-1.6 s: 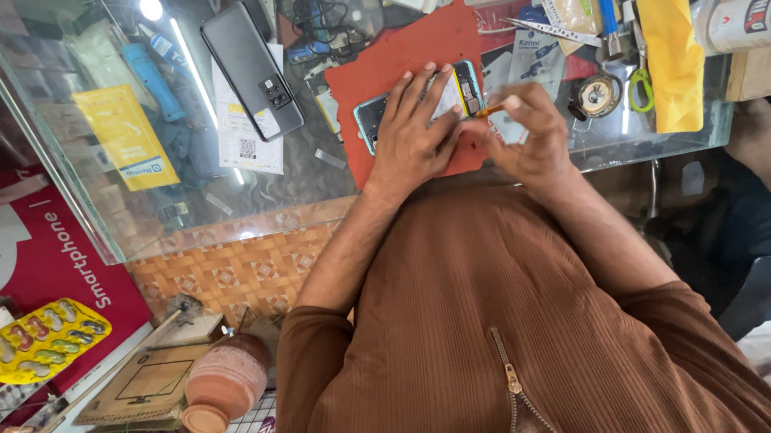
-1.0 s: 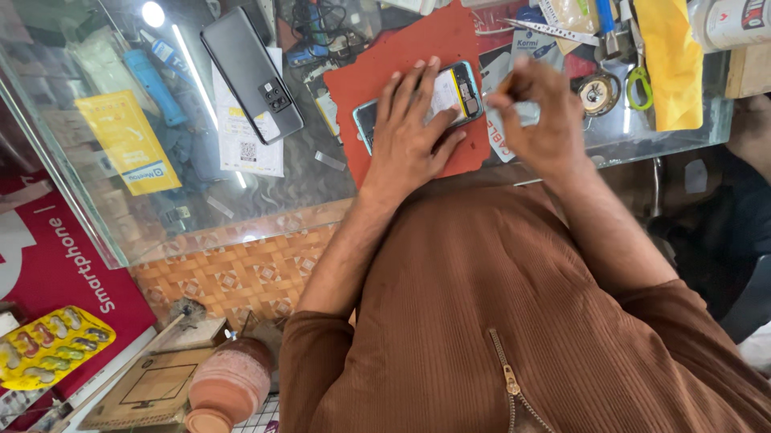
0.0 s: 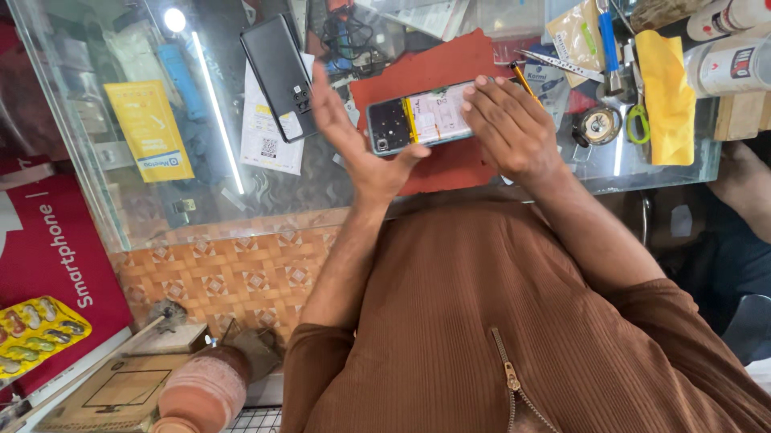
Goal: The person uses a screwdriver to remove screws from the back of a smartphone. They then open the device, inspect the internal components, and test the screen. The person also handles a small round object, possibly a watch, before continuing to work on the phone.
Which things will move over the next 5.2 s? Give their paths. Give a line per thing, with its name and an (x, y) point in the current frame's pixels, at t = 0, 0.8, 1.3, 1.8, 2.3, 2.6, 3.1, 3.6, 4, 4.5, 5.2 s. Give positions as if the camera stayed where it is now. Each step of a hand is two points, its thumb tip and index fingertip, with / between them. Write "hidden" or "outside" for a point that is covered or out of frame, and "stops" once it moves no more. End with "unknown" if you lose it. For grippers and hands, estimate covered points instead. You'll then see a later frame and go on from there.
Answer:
teal smartphone with exposed battery: (428, 117) (412, 156) (418, 158) (416, 160) (413, 162) (414, 160) (418, 167) (419, 171) (421, 174) (405, 156) (433, 135)
left hand: (428, 156)/(320, 80) (410, 155)/(377, 98) (417, 155)/(386, 95) (421, 159)/(387, 95) (430, 175)/(379, 89) (433, 170)/(382, 84) (439, 171)/(404, 98) (439, 178)/(406, 110) (440, 180)/(410, 116) (423, 166)/(386, 88) (418, 124)/(402, 89)
right hand: (479, 114)/(468, 103) (510, 161)/(487, 137) (509, 159)/(492, 159) (509, 160)/(492, 163) (507, 160)/(488, 167) (502, 161)/(484, 160) (486, 177)/(473, 157) (489, 178)/(477, 161) (487, 174)/(477, 161) (500, 170)/(501, 117) (463, 171)/(478, 129)

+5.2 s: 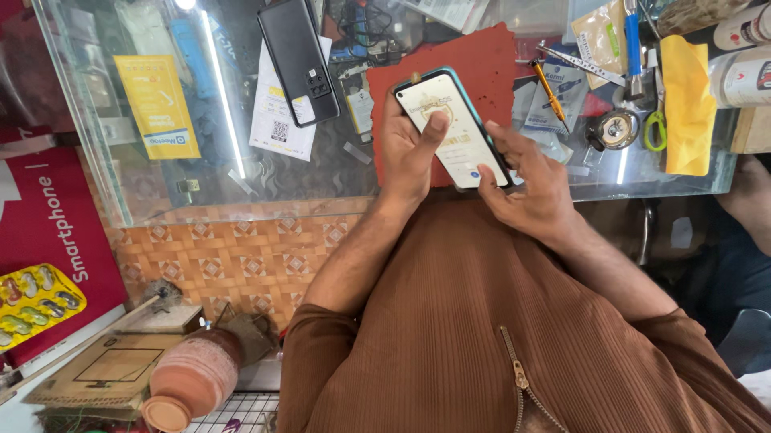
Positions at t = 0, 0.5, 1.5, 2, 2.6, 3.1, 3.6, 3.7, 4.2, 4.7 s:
teal smartphone with exposed battery: (452, 130) (446, 138) (406, 169) (456, 151) (460, 147) (434, 132) (433, 130) (437, 128) (445, 129) (438, 130)
left hand: (437, 117)/(422, 81) (455, 114)/(424, 87) (357, 159)/(435, 103) (466, 135)/(448, 80) (478, 129)/(446, 82) (434, 121)/(401, 82) (411, 146)/(387, 99) (442, 155)/(422, 113) (457, 162)/(439, 118) (449, 154)/(431, 123)
right hand: (478, 169)/(499, 126) (473, 177)/(483, 139) (488, 184)/(497, 139) (478, 164)/(483, 168) (487, 155)/(492, 159) (462, 170)/(463, 120) (446, 166)/(448, 119) (447, 163)/(443, 118) (555, 136)/(578, 104) (588, 164)/(632, 125)

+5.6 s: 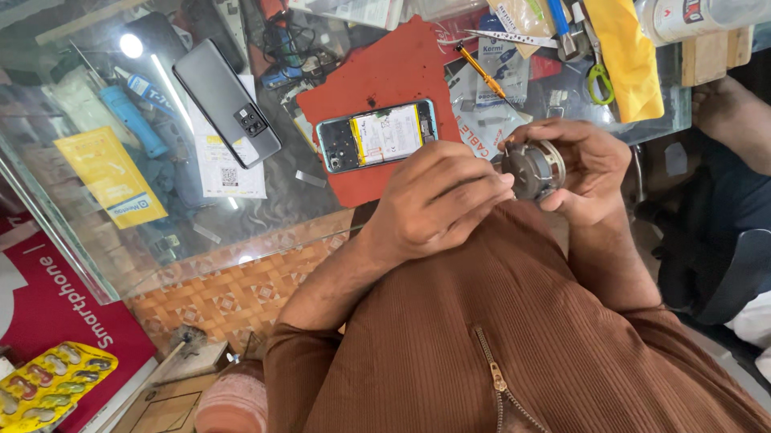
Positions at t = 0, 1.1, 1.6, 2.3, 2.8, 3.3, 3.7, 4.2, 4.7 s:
round metal watch-like object: (532, 170) (533, 178) (540, 173) (555, 156) (510, 125) (494, 133) (486, 127) (488, 133) (490, 135)
left hand: (504, 193)/(506, 178) (511, 201)/(514, 187) (503, 193)/(497, 179) (490, 162)/(500, 133) (476, 159)/(476, 111) (471, 144)/(477, 107) (464, 137)/(463, 106) (461, 149)/(461, 110) (473, 160)/(463, 120)
right hand: (550, 202)/(540, 129) (562, 213)/(534, 139) (580, 196)/(533, 135) (616, 158)/(536, 127) (567, 111)/(483, 124) (554, 127)/(473, 143) (541, 114)/(463, 152) (541, 116)/(458, 143) (549, 112)/(464, 140)

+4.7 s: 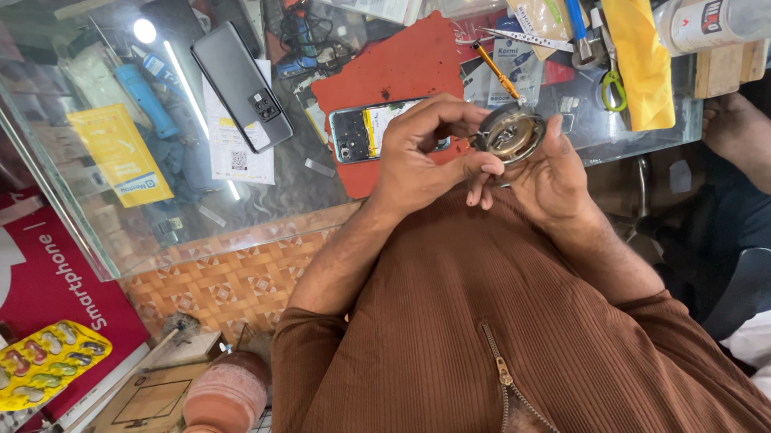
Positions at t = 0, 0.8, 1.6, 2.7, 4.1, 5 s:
round metal watch-like object: (511, 135) (502, 130) (496, 131) (517, 150) (500, 152) (516, 139)
left hand: (491, 159)/(485, 118) (485, 147)/(493, 123) (481, 149)/(482, 124) (487, 167)/(485, 152) (488, 145)/(477, 129) (497, 157)/(499, 128)
right hand: (570, 116)/(481, 140) (546, 132)/(500, 126) (519, 136)/(491, 149) (571, 135)/(509, 140) (531, 156)/(495, 155) (563, 138)/(512, 127)

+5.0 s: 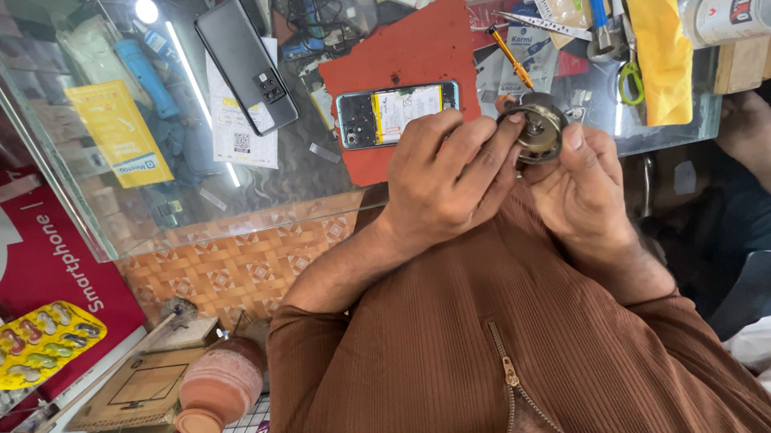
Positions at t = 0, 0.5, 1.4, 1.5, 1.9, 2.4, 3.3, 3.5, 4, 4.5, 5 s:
round metal watch-like object: (534, 129) (530, 129) (518, 125) (513, 124) (504, 118) (501, 110) (515, 102) (519, 106) (530, 138) (540, 167) (514, 159)
left hand: (514, 146)/(519, 115) (507, 140)/(508, 117) (506, 122)/(492, 112) (502, 118)/(488, 110) (491, 117)/(483, 105) (487, 110)/(480, 99) (495, 113)/(488, 96) (502, 114)/(495, 95) (500, 141)/(504, 114) (498, 180)/(529, 159) (479, 170)/(487, 154)
right hand: (582, 130)/(529, 117) (574, 136)/(540, 133) (523, 149)/(523, 96) (515, 147)/(521, 92) (508, 141)/(515, 85) (496, 136)/(509, 78) (560, 110)/(512, 100) (567, 101)/(523, 99) (578, 130)/(512, 130) (584, 175)/(512, 148) (531, 159)/(485, 148)

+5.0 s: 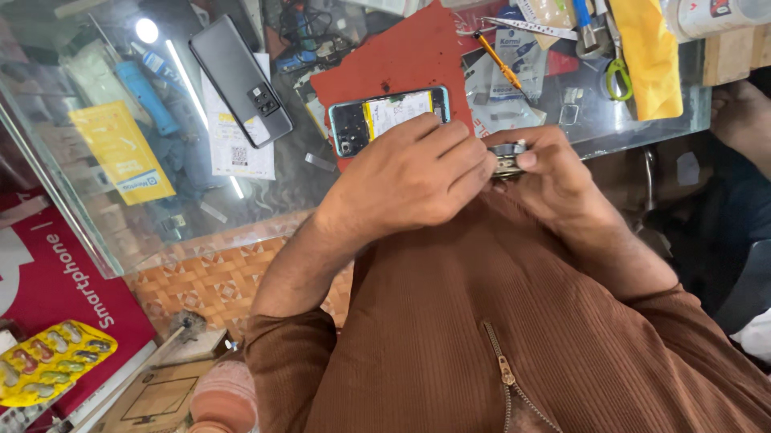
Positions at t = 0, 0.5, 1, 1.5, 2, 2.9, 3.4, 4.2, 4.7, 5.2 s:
orange precision screwdriver: (502, 66) (502, 66) (502, 66) (502, 66) (491, 62) (403, 171) (358, 164) (324, 136) (321, 138) (311, 142)
round metal watch-like object: (506, 160) (521, 138) (736, 49) (700, 60) (700, 60) hidden hidden hidden hidden hidden
left hand: (473, 172)/(480, 156) (445, 165)/(439, 151) (409, 139)/(413, 135) (396, 145)/(403, 141) (399, 159)/(392, 158) (373, 174)/(368, 171) (353, 157)/(345, 147) (326, 168)/(327, 136) (356, 166)/(298, 131) (357, 163)/(301, 127)
right hand: (525, 159)/(480, 150) (546, 145)/(509, 133) (700, 83)/outside (658, 79)/(700, 48) (500, 75)/(497, 56) (411, 170)/(427, 160) (370, 161)/(373, 153) (350, 132)/(340, 125) (332, 148)/(333, 122) (330, 148)/(322, 130)

